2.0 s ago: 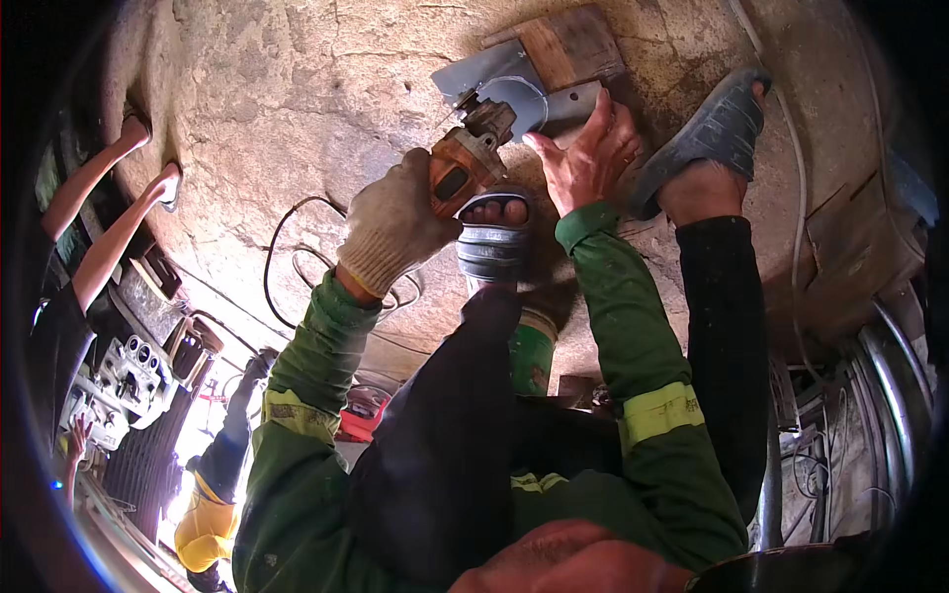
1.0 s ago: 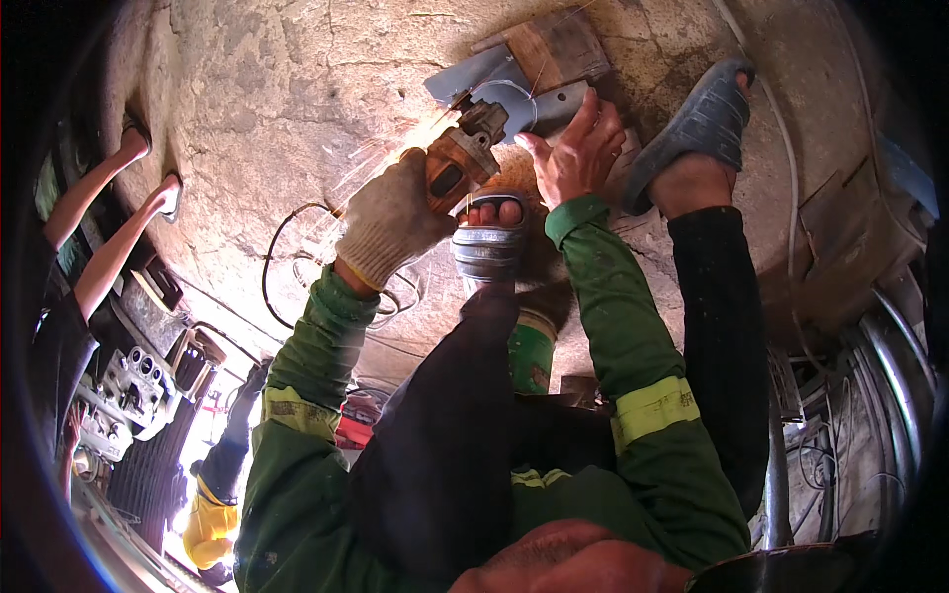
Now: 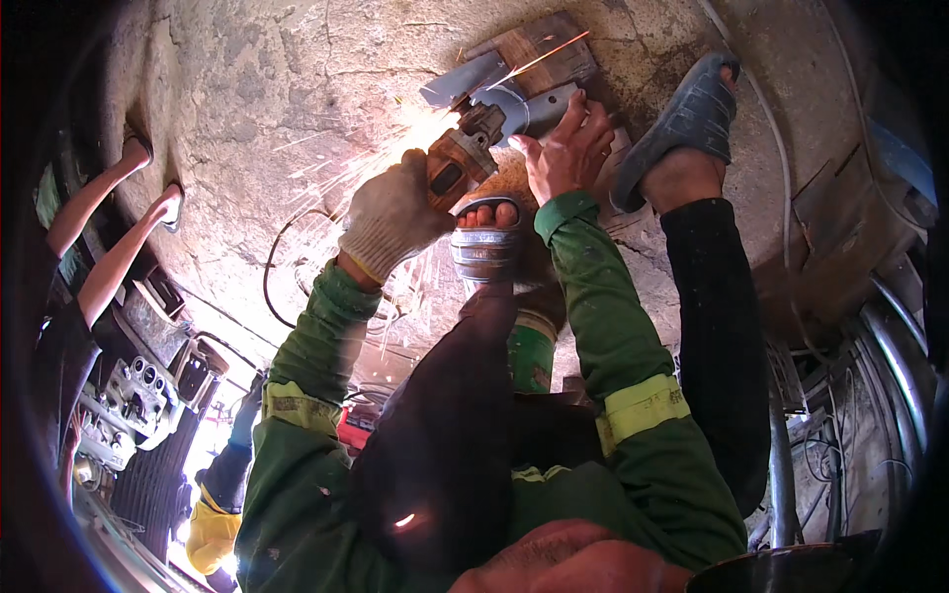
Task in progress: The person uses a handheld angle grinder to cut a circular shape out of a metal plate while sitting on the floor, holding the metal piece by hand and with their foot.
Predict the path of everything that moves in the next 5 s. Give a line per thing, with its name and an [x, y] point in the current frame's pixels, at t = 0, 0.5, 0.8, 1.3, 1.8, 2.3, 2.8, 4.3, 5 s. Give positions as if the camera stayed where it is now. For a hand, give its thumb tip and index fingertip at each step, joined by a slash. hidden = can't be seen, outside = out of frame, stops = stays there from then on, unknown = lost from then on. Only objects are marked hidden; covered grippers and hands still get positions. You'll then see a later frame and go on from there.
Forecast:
left hand: [450, 215]/[419, 174] [447, 220]/[418, 172] [445, 217]/[419, 167] [448, 214]/[421, 165] [441, 217]/[416, 169] [451, 209]/[419, 165] [445, 213]/[420, 160] [428, 210]/[410, 161] [437, 206]/[420, 155]

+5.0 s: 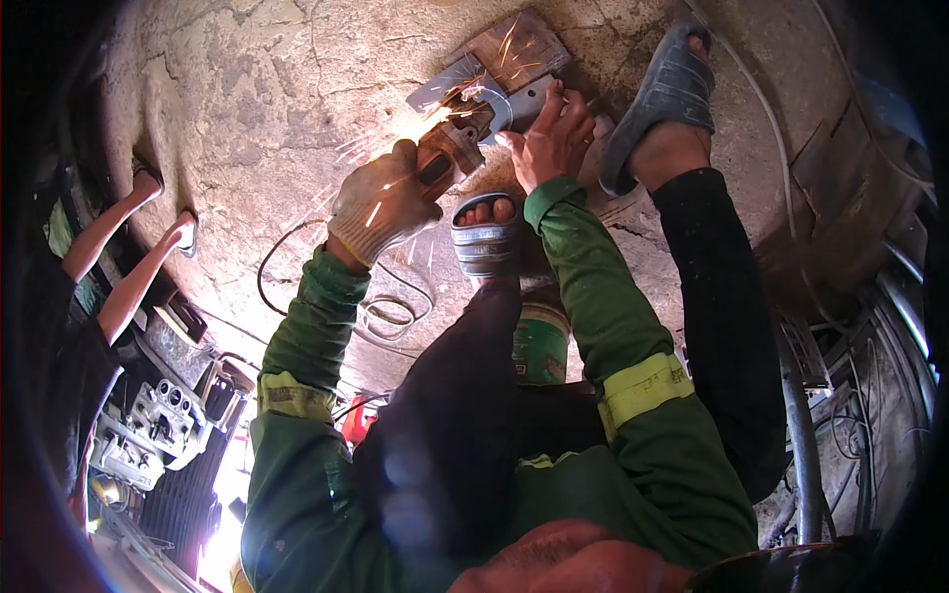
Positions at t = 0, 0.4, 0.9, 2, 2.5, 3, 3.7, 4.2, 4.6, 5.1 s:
orange angle grinder: [448, 150] [447, 150] [445, 151] [427, 163] [426, 173] [442, 159] [445, 160] stops
left hand: [434, 207]/[412, 161] [430, 208]/[409, 161] [428, 208]/[408, 161] [416, 229]/[390, 180] [415, 237]/[391, 187] [429, 223]/[407, 172] [433, 223]/[408, 173] [435, 219]/[409, 169] stops

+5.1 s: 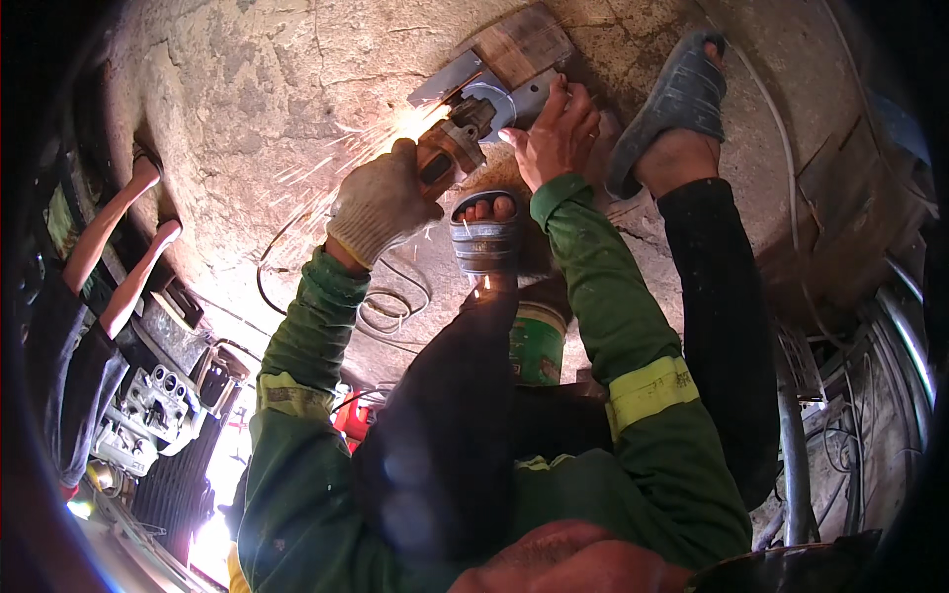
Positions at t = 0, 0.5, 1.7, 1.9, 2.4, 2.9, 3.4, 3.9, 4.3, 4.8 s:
orange angle grinder: [449, 148] [447, 149] [449, 145] [454, 142] [462, 136] [467, 130] [476, 122] [459, 135] [458, 136] [473, 125]
left hand: [433, 208]/[411, 161] [432, 210]/[410, 160] [434, 207]/[413, 156] [439, 205]/[416, 153] [442, 196]/[421, 146] [448, 189]/[427, 139] [464, 175]/[433, 133] [443, 196]/[417, 149] [442, 197]/[420, 147] [458, 184]/[432, 132]

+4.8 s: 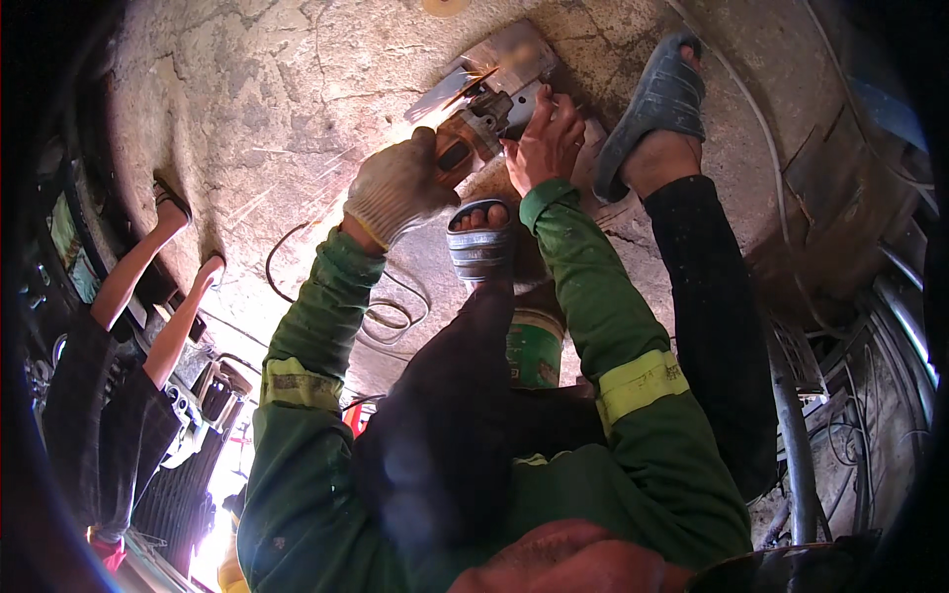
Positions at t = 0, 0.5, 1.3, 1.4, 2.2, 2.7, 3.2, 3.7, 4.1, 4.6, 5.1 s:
orange angle grinder: [466, 138] [461, 142] [462, 142] [463, 140] [459, 145] [444, 157] [458, 145] [444, 159] [455, 149] [453, 150] [441, 160]
left hand: [453, 194]/[428, 145] [449, 194]/[420, 156] [449, 194]/[420, 156] [452, 192]/[420, 153] [445, 197]/[420, 160] [434, 215]/[407, 169] [446, 200]/[419, 159] [433, 215]/[409, 169] [442, 208]/[417, 159] [440, 204]/[415, 167] [434, 217]/[407, 170]

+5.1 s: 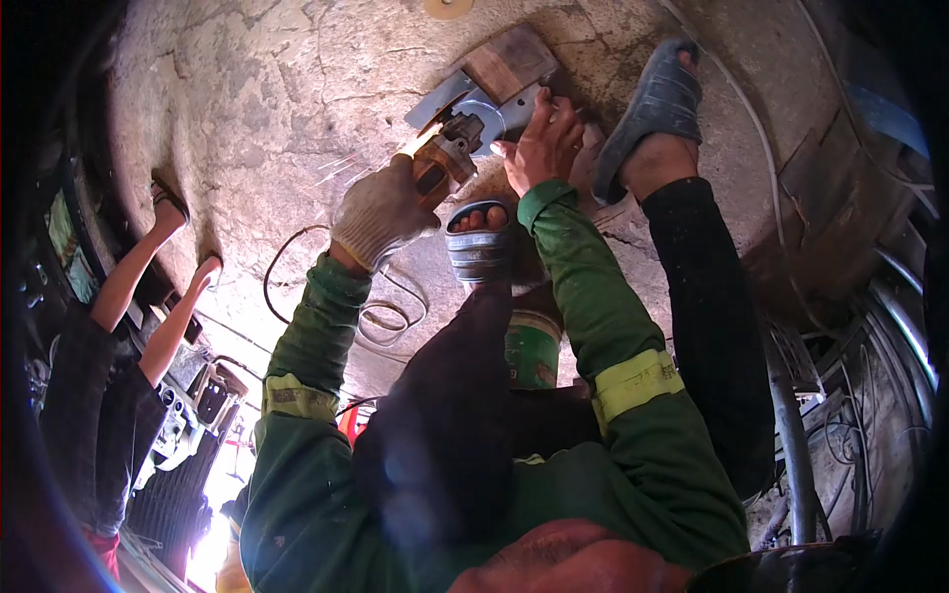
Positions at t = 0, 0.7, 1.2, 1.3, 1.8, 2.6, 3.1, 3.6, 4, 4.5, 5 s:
orange angle grinder: [442, 162] [450, 156] [416, 198] [425, 191] [422, 190] [438, 174] [440, 172] [443, 170] [445, 167] stops
left hand: [434, 218]/[408, 171] [438, 219]/[412, 168] [422, 259]/[389, 214] [428, 252]/[396, 206] [420, 249]/[389, 205] [431, 235]/[405, 190] [435, 232]/[407, 186] [440, 229]/[413, 182] [441, 225]/[412, 177] [443, 219]/[415, 173] [433, 221]/[405, 178]

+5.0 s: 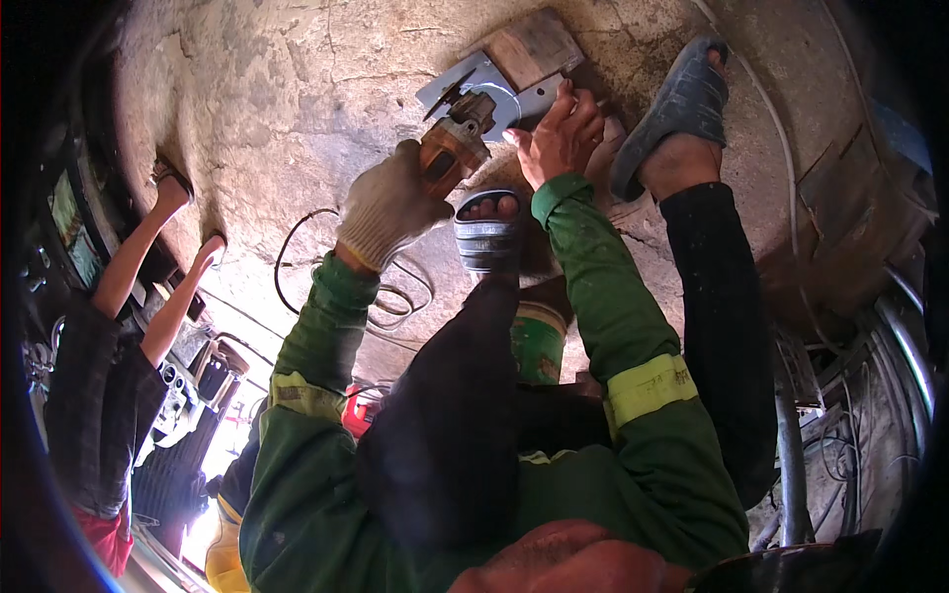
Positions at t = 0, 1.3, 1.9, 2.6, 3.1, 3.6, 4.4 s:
orange angle grinder: [454, 145] [452, 153] [457, 148] [465, 138] [471, 133] [476, 128] [468, 135]
left hand: [441, 208]/[414, 162] [441, 214]/[416, 164] [445, 207]/[420, 155] [448, 195]/[425, 152] [452, 193]/[428, 143] [460, 181]/[435, 143] [453, 191]/[426, 147]

